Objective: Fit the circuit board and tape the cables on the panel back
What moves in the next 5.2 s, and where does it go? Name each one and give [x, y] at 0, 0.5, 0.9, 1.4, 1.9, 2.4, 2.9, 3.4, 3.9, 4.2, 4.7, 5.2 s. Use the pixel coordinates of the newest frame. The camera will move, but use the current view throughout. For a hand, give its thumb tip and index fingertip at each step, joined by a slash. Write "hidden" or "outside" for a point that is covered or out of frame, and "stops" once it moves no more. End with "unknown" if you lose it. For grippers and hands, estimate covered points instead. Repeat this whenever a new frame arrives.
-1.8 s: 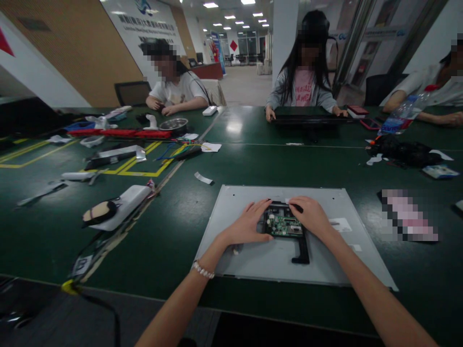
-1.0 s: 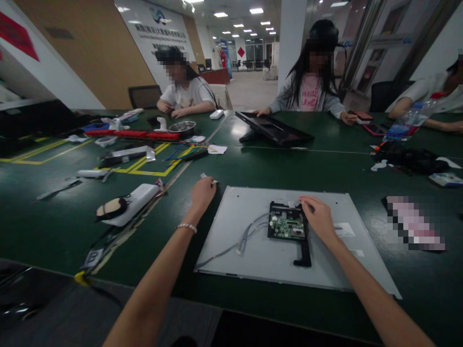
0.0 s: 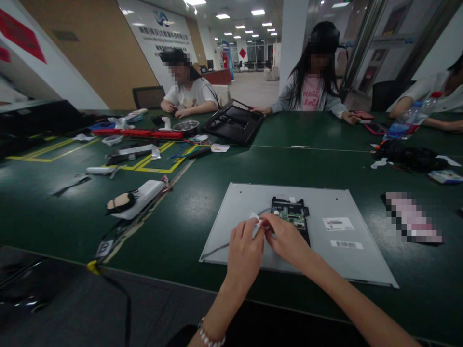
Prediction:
gray metal display panel: [297, 234] [297, 234] [297, 234] [297, 234] [297, 234] [292, 234] [288, 234] [274, 231] [254, 227] [245, 226] [231, 223] [230, 223]
green circuit board in black bracket: [290, 216] [290, 216] [290, 216] [290, 216] [290, 216] [290, 216] [290, 216] [290, 216] [290, 216] [290, 216] [290, 216] [227, 201]
gray cable bundle: [263, 213] [263, 213] [261, 217] [261, 216] [262, 214] [186, 209] stops
left hand: [259, 234]/[266, 227] [239, 231]/[241, 220] [247, 237]/[257, 224] [252, 234]/[258, 227] [253, 231]/[255, 220] [242, 227]/[239, 212] [239, 228]/[238, 215] [236, 228]/[236, 217] [234, 230]/[233, 219] [234, 230]/[235, 219] [235, 230]/[236, 219] [241, 217]/[246, 205]
right hand: [268, 233]/[257, 221] [263, 232]/[255, 232] [263, 238]/[253, 238] [259, 265]/[253, 240] [334, 238]/[328, 221] [363, 240]/[363, 222] [354, 249]/[344, 225] [334, 246]/[324, 221] [306, 244]/[299, 219] [293, 243]/[288, 218] [278, 238]/[276, 215] [276, 237]/[275, 216]

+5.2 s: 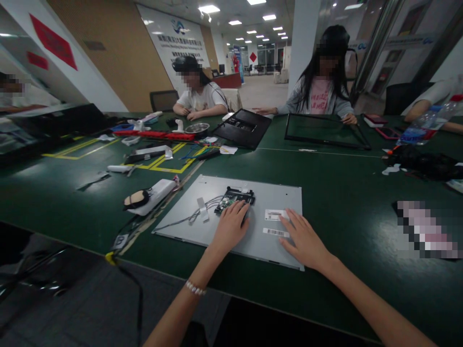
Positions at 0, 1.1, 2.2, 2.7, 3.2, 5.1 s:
gray metal display panel: [237, 223] [238, 218] [238, 217] [236, 216] hidden [248, 215]
green circuit board in black bracket: [234, 201] [226, 188] [228, 186] [225, 185] [227, 185] [273, 188]
white tape strip: [203, 209] [203, 209] [229, 169] stops
left hand: [247, 218]/[252, 206] [220, 195]/[220, 183] [224, 176]/[227, 175] [227, 180]/[235, 175] [232, 182]/[239, 177] unknown

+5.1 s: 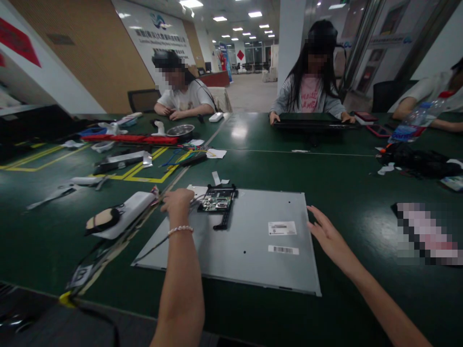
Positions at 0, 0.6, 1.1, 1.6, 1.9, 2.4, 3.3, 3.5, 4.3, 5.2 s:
gray metal display panel: [239, 234] [251, 238] [273, 239] [285, 239] [292, 238] [298, 240] [304, 238] [304, 238] [305, 240] [305, 245]
green circuit board in black bracket: [218, 200] [218, 200] [218, 200] [218, 200] [218, 200] [218, 200] [303, 229] [313, 241] [333, 290] [318, 247]
right hand: [308, 224]/[307, 208] [332, 205]/[328, 197] [341, 203]/[345, 194] [344, 206]/[352, 194] [344, 209]/[355, 197] [340, 216]/[347, 204] [341, 216]/[346, 204] [341, 216]/[346, 204] [345, 217]/[350, 205] [314, 233]/[312, 205]

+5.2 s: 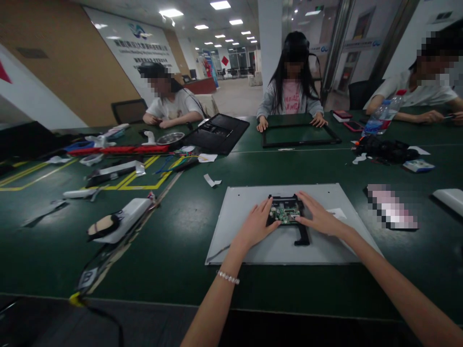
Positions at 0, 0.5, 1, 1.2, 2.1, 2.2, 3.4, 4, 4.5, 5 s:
white tape strip: [211, 180] [211, 180] [207, 178] [207, 180] hidden hidden [237, 199] stops
left hand: [279, 222]/[275, 199] [252, 203]/[250, 189] [219, 183]/[219, 184] [216, 185]/[219, 187] [242, 200]/[244, 203] [244, 200]/[245, 204] [278, 208]/[281, 199] [277, 209]/[274, 195] [276, 208]/[272, 193] [238, 200]/[239, 189]
right hand: [299, 218]/[296, 195] [294, 225]/[288, 197] [294, 225]/[288, 198] [293, 225]/[287, 198] [293, 224]/[287, 199] [294, 224]/[288, 199] [299, 200]/[294, 200] [291, 199]/[285, 199] [290, 198]/[286, 197] [299, 193]/[294, 193]

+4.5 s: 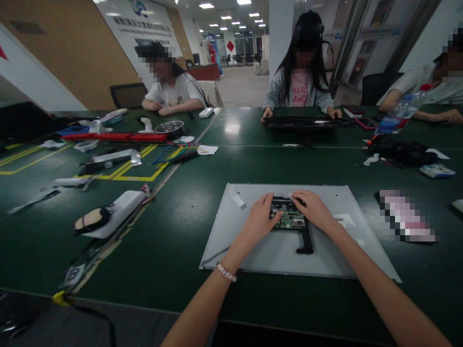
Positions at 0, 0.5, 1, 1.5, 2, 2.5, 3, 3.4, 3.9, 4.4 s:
white tape strip: [237, 199] [237, 195] [240, 200] [254, 217] [254, 221] [253, 222] [255, 223] stops
gray cable bundle: [221, 252] [221, 252] [221, 252] [221, 252] [221, 252] [221, 252] [221, 252] [263, 213] stops
left hand: [279, 211]/[275, 194] [237, 199]/[239, 186] [231, 195]/[238, 186] [242, 208]/[245, 194] [249, 218]/[250, 201] [249, 219]/[251, 206] [247, 215]/[252, 213] [253, 221]/[259, 217] [255, 224]/[261, 213] [256, 225]/[261, 212]
right hand: [294, 200]/[289, 198] [305, 195]/[298, 195] [305, 196]/[299, 193] [284, 225]/[272, 212] [264, 237]/[260, 238] [262, 238]/[257, 240] [262, 237]/[257, 236] [263, 237]/[256, 237] [251, 271]/[254, 237] [244, 284]/[253, 241]

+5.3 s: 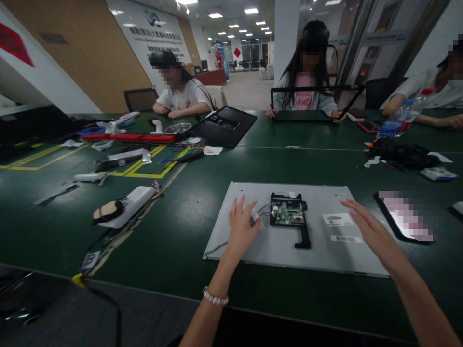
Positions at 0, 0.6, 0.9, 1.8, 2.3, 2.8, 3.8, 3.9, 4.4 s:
gray metal display panel: [293, 229] [293, 229] [284, 228] [249, 225] [226, 217] [223, 216] [221, 212] stops
green circuit board in black bracket: [288, 213] [288, 213] [288, 213] [288, 213] [288, 213] [213, 199] [209, 186] stops
white tape strip: [256, 218] [182, 193] stops
left hand: [256, 219]/[256, 203] [223, 220]/[210, 205] [228, 229]/[214, 211] [240, 245]/[232, 224] [241, 245]/[237, 225] [232, 224]/[227, 208] [217, 194]/[216, 183] [216, 185]/[215, 173] [218, 175]/[216, 168]
right hand: [351, 214]/[341, 204] [363, 220]/[359, 211] [346, 228]/[341, 220] [298, 235]/[289, 217] [273, 227]/[268, 211] [264, 223]/[261, 208] [261, 220]/[258, 206] stops

